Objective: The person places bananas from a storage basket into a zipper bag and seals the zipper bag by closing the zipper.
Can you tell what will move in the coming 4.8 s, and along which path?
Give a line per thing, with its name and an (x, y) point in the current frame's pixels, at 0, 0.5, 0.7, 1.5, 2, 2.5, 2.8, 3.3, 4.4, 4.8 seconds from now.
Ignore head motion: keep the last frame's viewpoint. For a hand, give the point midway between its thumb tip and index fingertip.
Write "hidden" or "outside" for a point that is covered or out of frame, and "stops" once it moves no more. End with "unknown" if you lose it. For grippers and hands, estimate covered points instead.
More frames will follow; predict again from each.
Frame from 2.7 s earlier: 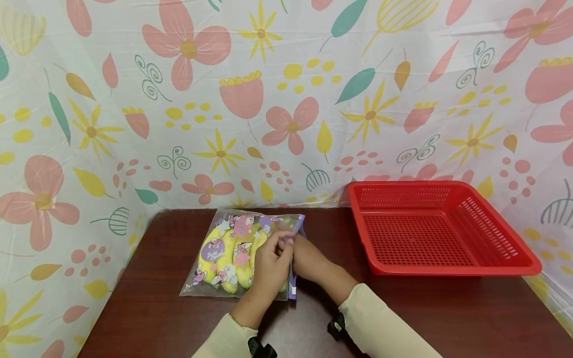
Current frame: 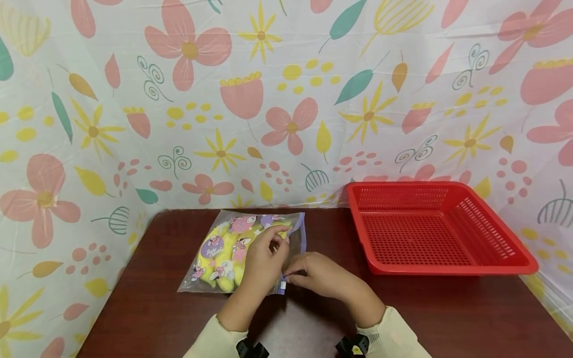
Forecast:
clear zipper bag of bananas: (243, 252) (241, 249) (241, 249) (244, 249) (245, 248) (246, 247) (247, 246) (248, 247) (260, 243) (269, 235)
left hand: (299, 234) (295, 256) (293, 271) (287, 283) (280, 273) (268, 265) (258, 262) (243, 259) (216, 230) (219, 213)
right hand: (294, 280) (294, 274) (291, 271) (287, 272) (288, 271) (309, 250) (318, 244) (314, 242) (327, 218) (335, 203)

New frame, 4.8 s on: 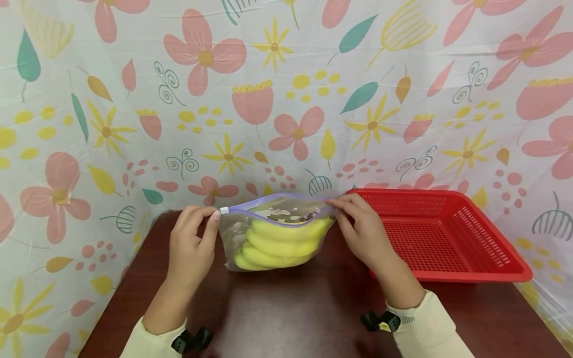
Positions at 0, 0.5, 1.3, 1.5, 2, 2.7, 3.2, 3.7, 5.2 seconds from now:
clear zipper bag of bananas: (276, 237) (292, 241) (297, 235) (297, 235) (292, 236) (296, 238) stops
left hand: (229, 214) (246, 212) (254, 205) (254, 204) (252, 205) (256, 207) (257, 210) stops
right hand: (340, 208) (350, 206) (360, 201) (353, 202) (302, 219) (262, 215) (253, 211) (255, 209) (260, 210)

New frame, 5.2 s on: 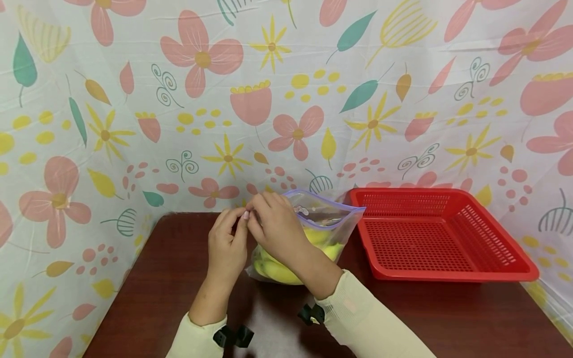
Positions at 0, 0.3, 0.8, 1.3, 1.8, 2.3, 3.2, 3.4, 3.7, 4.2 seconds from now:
right hand: (259, 212) (260, 212) (263, 211) (267, 211) (267, 210) (268, 209) (270, 209) stops

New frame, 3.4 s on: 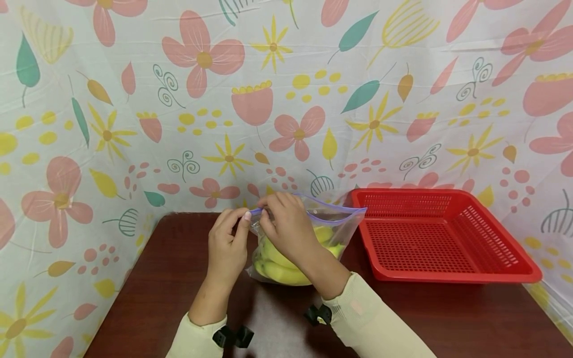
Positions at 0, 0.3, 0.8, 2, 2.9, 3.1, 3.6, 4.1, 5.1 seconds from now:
right hand: (272, 209) (273, 209) (275, 209) (280, 210) (284, 209) (285, 209) (288, 210) (291, 210) (300, 210)

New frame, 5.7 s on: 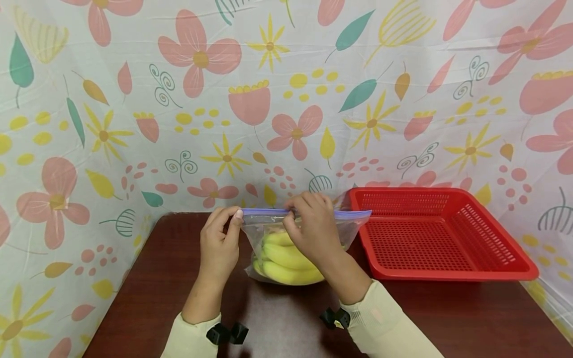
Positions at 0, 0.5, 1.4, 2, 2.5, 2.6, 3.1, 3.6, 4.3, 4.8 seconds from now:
right hand: (299, 211) (300, 212) (304, 210) (309, 210) (311, 210) (312, 210) (314, 209) (317, 207) (323, 208) (327, 208)

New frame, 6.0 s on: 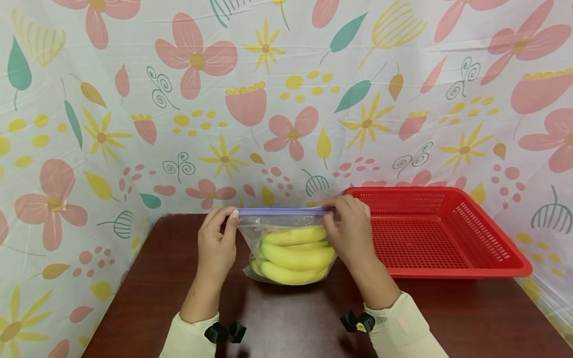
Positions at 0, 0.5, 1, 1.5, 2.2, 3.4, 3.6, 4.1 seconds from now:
clear zipper bag of bananas: (294, 245) (294, 245) (294, 245) (295, 245) (295, 246) (295, 250) (294, 252) (294, 259)
left hand: (248, 212) (248, 212) (248, 212) (248, 212) (250, 213) (271, 227) (277, 234) (283, 245)
right hand: (337, 209) (344, 211) (349, 211) (356, 212) (361, 216) (328, 215) (323, 212) (313, 211)

